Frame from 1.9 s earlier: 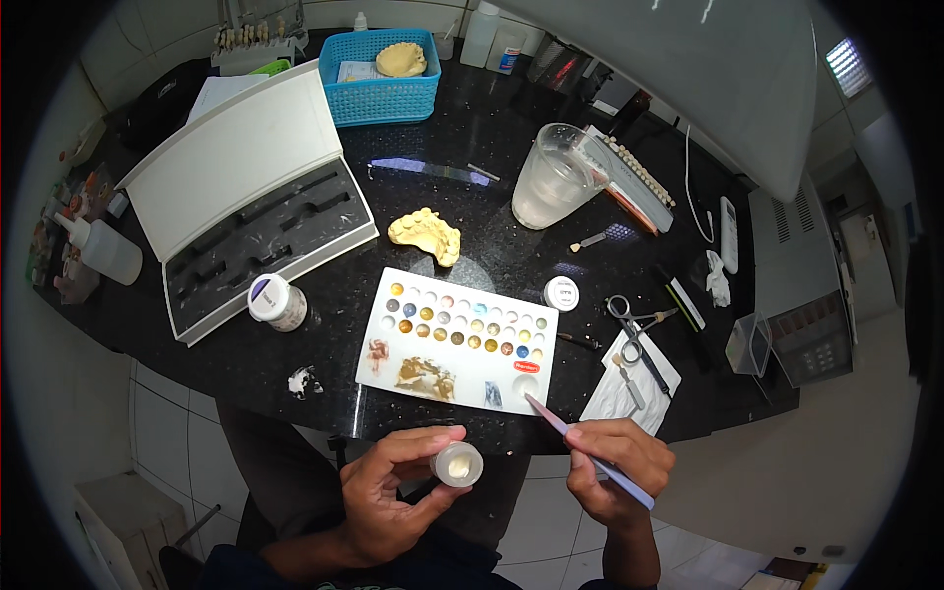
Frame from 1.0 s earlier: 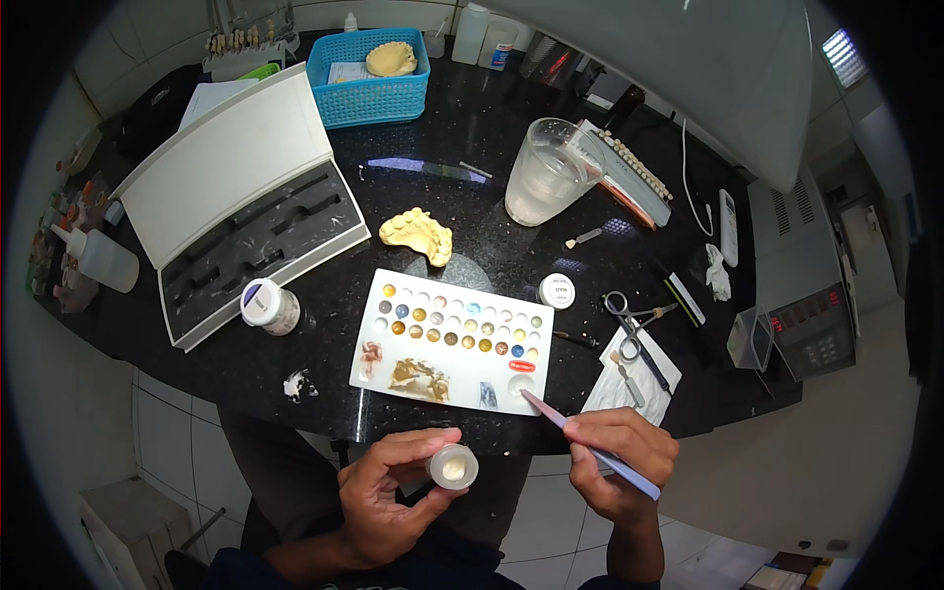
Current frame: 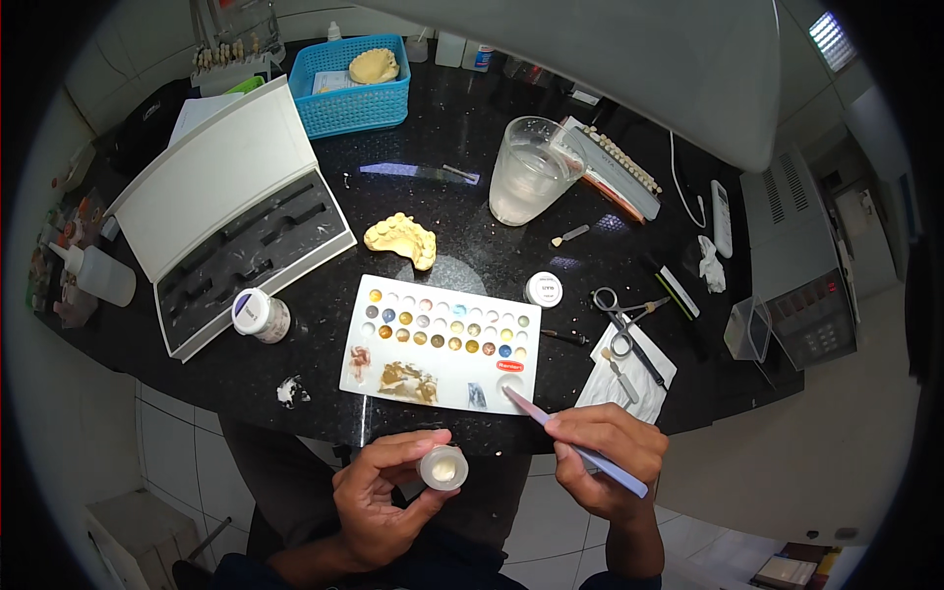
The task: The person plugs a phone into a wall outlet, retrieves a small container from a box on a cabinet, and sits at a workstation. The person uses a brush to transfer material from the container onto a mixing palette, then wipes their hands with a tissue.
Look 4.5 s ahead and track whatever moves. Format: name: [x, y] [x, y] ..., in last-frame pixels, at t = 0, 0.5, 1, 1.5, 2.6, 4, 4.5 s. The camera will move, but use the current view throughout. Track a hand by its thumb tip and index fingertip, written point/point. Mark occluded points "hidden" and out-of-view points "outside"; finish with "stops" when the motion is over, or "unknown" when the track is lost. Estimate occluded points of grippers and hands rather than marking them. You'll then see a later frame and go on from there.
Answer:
small translucent powder jar: hidden hidden [440, 468] [437, 474] [437, 477] [432, 449] [433, 451]
lilac mixing spatula: [575, 441] [576, 437] [578, 433] [583, 438] [581, 434] [590, 425] [590, 435]
right hand: [563, 443]/[559, 425] [563, 436]/[560, 419] [565, 438]/[556, 422] [567, 442]/[560, 426] [570, 439]/[562, 419] [576, 428]/[570, 410] [572, 438]/[567, 422]

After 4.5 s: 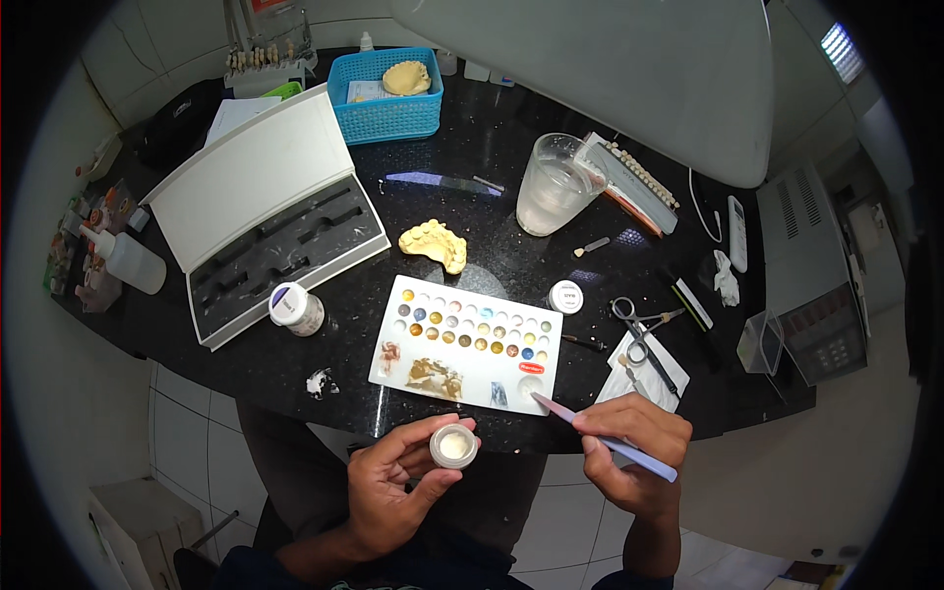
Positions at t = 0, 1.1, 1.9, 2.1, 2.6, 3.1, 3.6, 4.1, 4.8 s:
small translucent powder jar: [453, 445] hidden [458, 454] [459, 455] [461, 457] [469, 458] stops
lilac mixing spatula: [603, 435] [601, 431] [606, 429] [608, 431] [602, 429] [619, 470] [581, 481] stops
right hand: [587, 438]/[582, 421] [585, 433]/[579, 415] [588, 435]/[583, 417] [589, 435]/[584, 416] [592, 435]/[585, 416] [600, 469]/[596, 454] [556, 480]/[548, 463] stops

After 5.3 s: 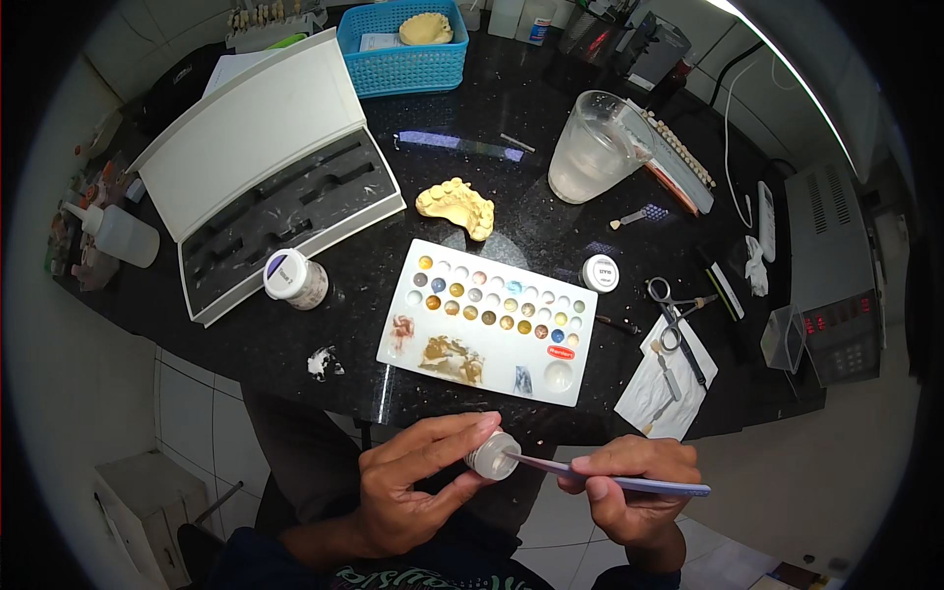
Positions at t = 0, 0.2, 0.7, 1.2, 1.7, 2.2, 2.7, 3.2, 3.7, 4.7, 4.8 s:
lilac mixing spatula: [606, 478] [608, 473] [609, 484] [609, 491] [610, 491] [611, 455] [651, 432] [614, 449] [626, 482] [633, 438] [628, 439]
right hand: [581, 475]/[574, 460] [583, 472]/[576, 457] [585, 480]/[580, 466] [586, 485]/[581, 472] [588, 484]/[584, 472] [605, 455]/[588, 447] [644, 433]/[643, 415] [602, 451]/[601, 432] [618, 480]/[615, 464] [623, 437]/[622, 418] [613, 439]/[615, 418]

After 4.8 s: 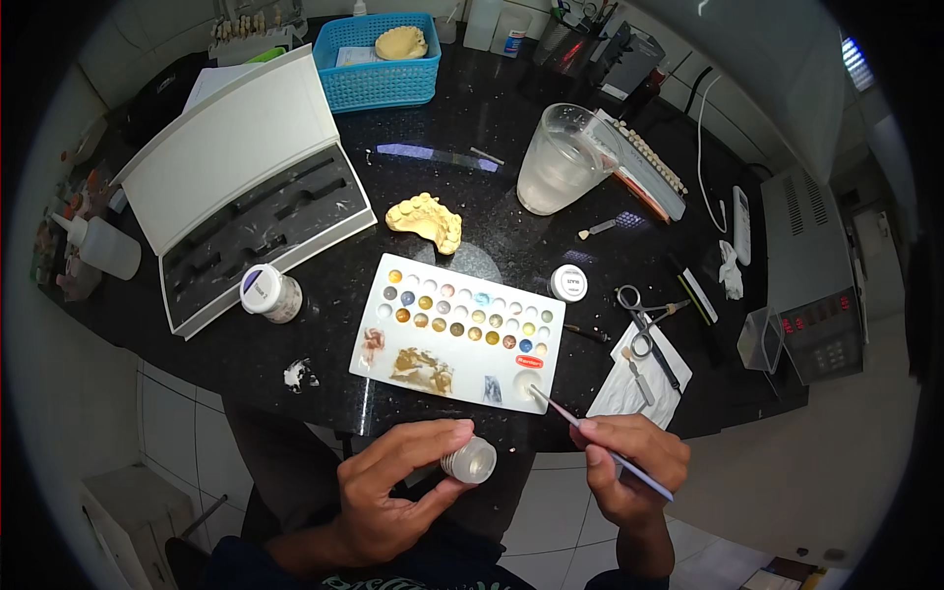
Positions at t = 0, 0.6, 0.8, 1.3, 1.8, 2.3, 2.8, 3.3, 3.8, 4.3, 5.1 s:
small translucent powder jar: [469, 460] [448, 466] [419, 475] [250, 409] [231, 365] stops
small white jar lid: [568, 283] [568, 283] [568, 283] [568, 283] [568, 283] [568, 283] [568, 283] [568, 283] hidden hidden [152, 342]
left hand: [468, 479]/[465, 435] [457, 483]/[445, 438] [435, 496]/[403, 448] [275, 423]/[226, 383] [256, 385]/[214, 347] [250, 388]/[184, 344] [311, 473]/[295, 450] [374, 444]/[371, 425] [581, 295]/[572, 282] [573, 309]/[602, 281] [155, 361]/[141, 317]
right hand: [586, 445]/[587, 424] [588, 445]/[582, 428] [587, 445]/[580, 426] [592, 438]/[583, 420] [598, 438]/[588, 415] [592, 442]/[585, 423] [593, 442]/[584, 423] [596, 434]/[589, 413] [584, 432]/[580, 413] [592, 425]/[582, 410] [583, 438]/[575, 417]

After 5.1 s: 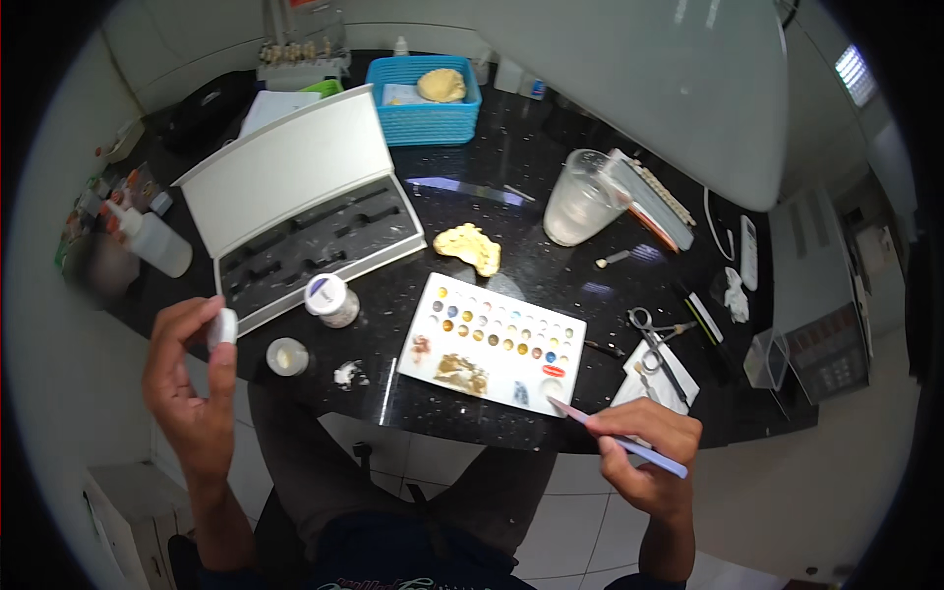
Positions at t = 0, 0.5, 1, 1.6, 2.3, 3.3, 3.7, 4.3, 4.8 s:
small white jar lid: [223, 329] [293, 355] [296, 349] [288, 340] stops
left hand: [221, 346]/[214, 305] [302, 370]/[291, 333] [308, 368]/[288, 329] [289, 363]/[276, 323] [291, 366]/[249, 327] [527, 477]/[544, 438] [523, 474]/[542, 439] stops

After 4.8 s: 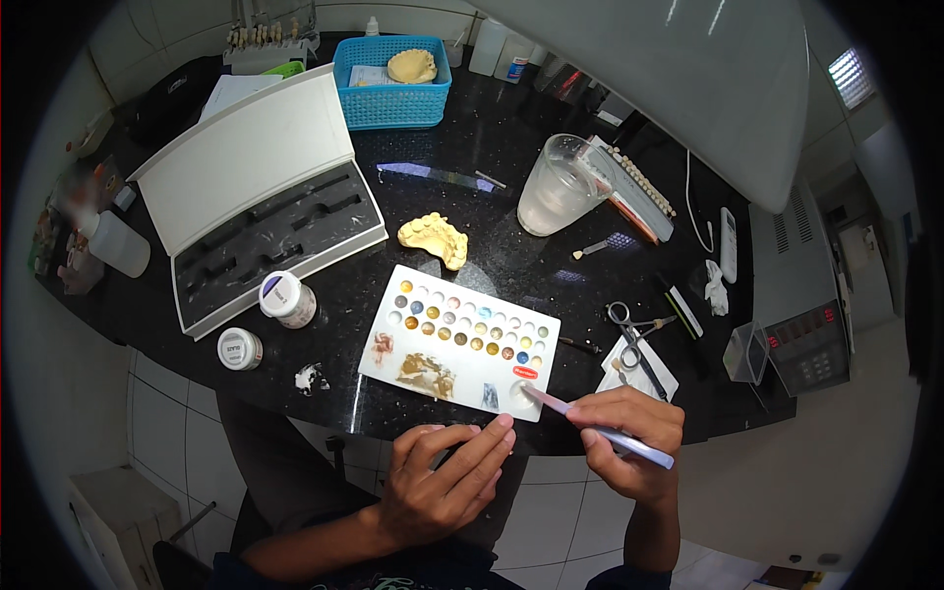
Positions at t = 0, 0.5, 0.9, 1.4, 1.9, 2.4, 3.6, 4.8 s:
lilac mixing spatula: [597, 426] [595, 428] [594, 430] [602, 433] [599, 429] [614, 437] [576, 460] [669, 336]
right hand: [584, 435]/[573, 415] [583, 437]/[572, 416] [583, 436]/[571, 417] [586, 439]/[576, 419] [587, 437]/[578, 417] [604, 445]/[591, 428] [562, 461]/[569, 443] [675, 336]/[689, 305]

